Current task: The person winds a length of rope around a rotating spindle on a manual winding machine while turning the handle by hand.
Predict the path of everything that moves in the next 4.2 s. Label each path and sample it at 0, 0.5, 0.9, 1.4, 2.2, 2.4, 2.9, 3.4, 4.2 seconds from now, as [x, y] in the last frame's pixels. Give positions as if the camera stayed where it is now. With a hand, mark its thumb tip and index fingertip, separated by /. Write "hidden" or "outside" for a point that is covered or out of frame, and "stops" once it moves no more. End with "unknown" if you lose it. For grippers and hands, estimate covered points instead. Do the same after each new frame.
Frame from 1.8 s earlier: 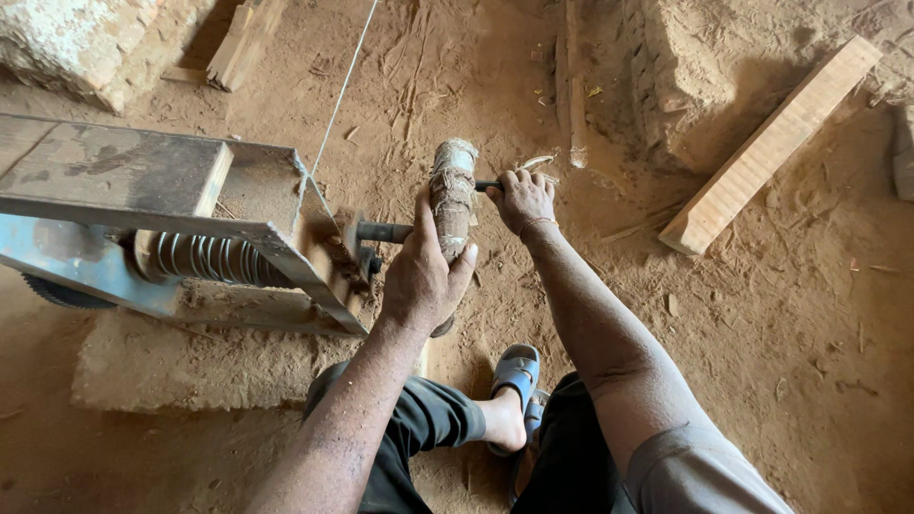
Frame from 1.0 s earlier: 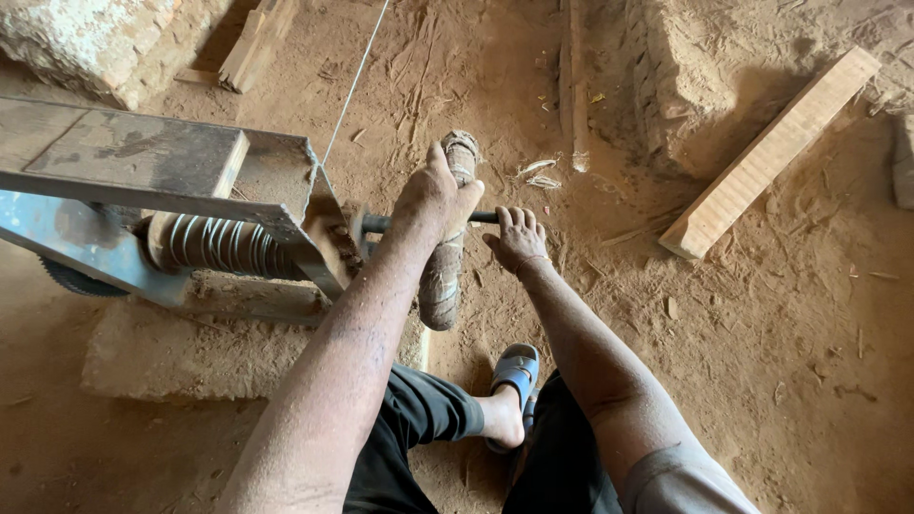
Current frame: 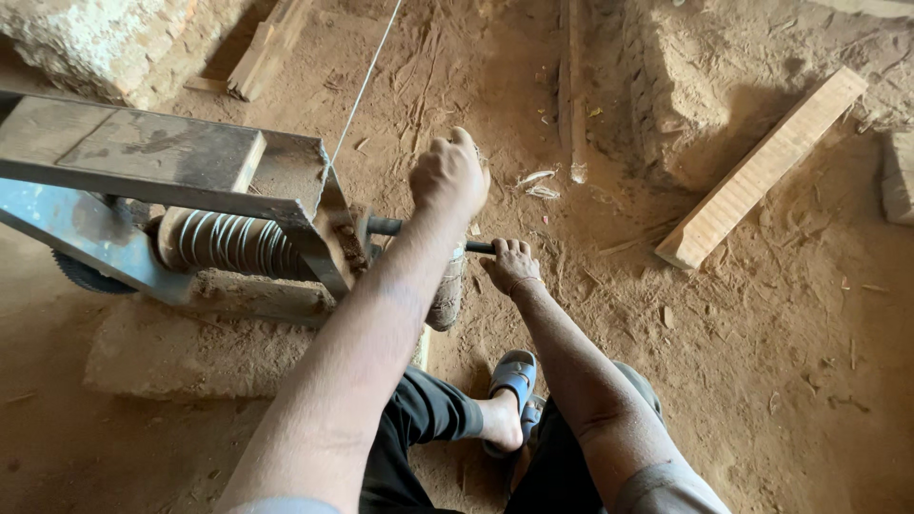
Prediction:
left hand: [475, 174]/[448, 144] [460, 230]/[454, 172] [465, 234]/[451, 172] [459, 239]/[451, 178] [466, 196]/[451, 138] [468, 184]/[452, 140] [469, 172]/[454, 144] [464, 165]/[454, 153] [463, 229]/[449, 165]
right hand: [480, 261]/[493, 243] [477, 268]/[492, 256] [476, 281]/[492, 269] [475, 293]/[491, 280] [471, 314]/[487, 309] [472, 317]/[488, 313] [473, 319]/[490, 319] stops

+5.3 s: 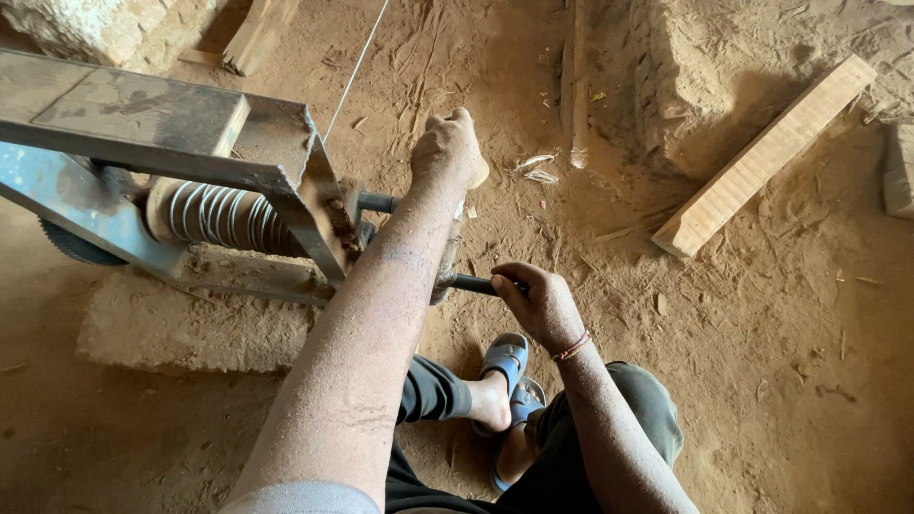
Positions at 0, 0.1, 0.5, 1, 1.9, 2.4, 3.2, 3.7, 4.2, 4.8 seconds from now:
left hand: [468, 166]/[448, 116] [469, 163]/[450, 117] [469, 150]/[463, 137] [474, 150]/[473, 144] [410, 256]/[421, 261] [430, 288]/[435, 264] [427, 272]/[424, 256] [448, 311]/[441, 285] [452, 317]/[443, 289] [458, 304]/[449, 281]
right hand: [495, 280]/[495, 272] [498, 277]/[499, 268] [514, 260]/[513, 250] [543, 236]/[541, 229] [571, 187]/[570, 184] [571, 161]/[563, 167] [540, 133]/[536, 149] [551, 121]/[546, 140] [561, 113]/[553, 133] [560, 107]/[554, 126]

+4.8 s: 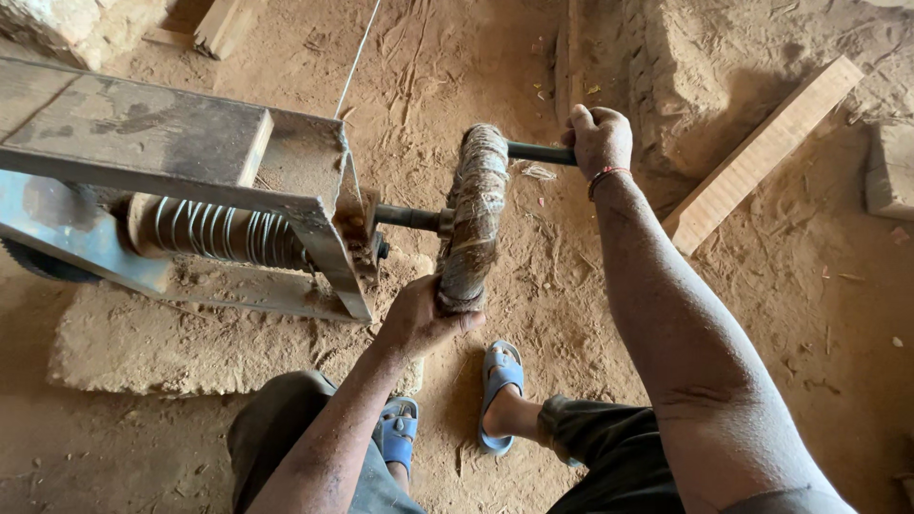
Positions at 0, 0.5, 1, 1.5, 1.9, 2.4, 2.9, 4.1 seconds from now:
left hand: [483, 321]/[469, 295] [471, 334]/[469, 293] [483, 333]/[479, 292] [475, 312]/[470, 274] [486, 303]/[477, 284] [493, 282]/[486, 273] [492, 283]/[478, 264] [496, 279]/[464, 238]
right hand: [577, 108]/[569, 128] [577, 104]/[569, 124] [575, 107]/[568, 127] [570, 107]/[563, 126] [566, 108]/[561, 126] [564, 117]/[562, 136] [513, 167]/[526, 155] [508, 200]/[510, 198]

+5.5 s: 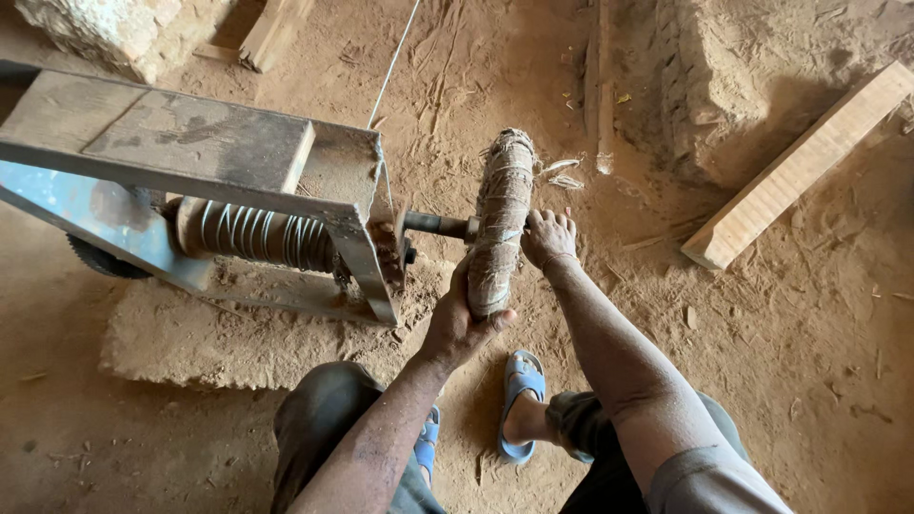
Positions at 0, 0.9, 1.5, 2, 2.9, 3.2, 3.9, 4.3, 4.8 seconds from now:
left hand: [511, 311]/[474, 250] [517, 281]/[476, 221] [511, 328]/[474, 251] [501, 343]/[486, 287] [502, 344]/[484, 277] [502, 347]/[487, 275] [500, 339]/[472, 244] [508, 323]/[476, 241] [509, 305]/[479, 242]
right hand: [525, 233]/[530, 222] [517, 257]/[519, 242] [511, 271]/[518, 260] [504, 281]/[515, 270] [501, 308]/[518, 307] [503, 314]/[519, 313] [512, 323]/[522, 319] [496, 241]/[549, 187] [486, 199]/[521, 131]

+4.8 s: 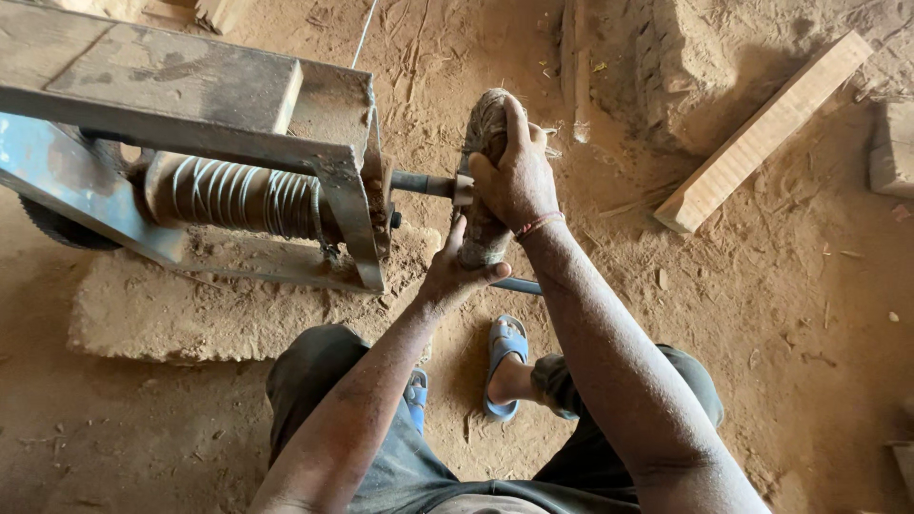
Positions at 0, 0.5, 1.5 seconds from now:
left hand: [504, 269]/[469, 212] [493, 269]/[461, 220] [501, 286]/[485, 264]
right hand: [480, 164]/[514, 95] [478, 137]/[505, 81] [478, 113]/[487, 97]

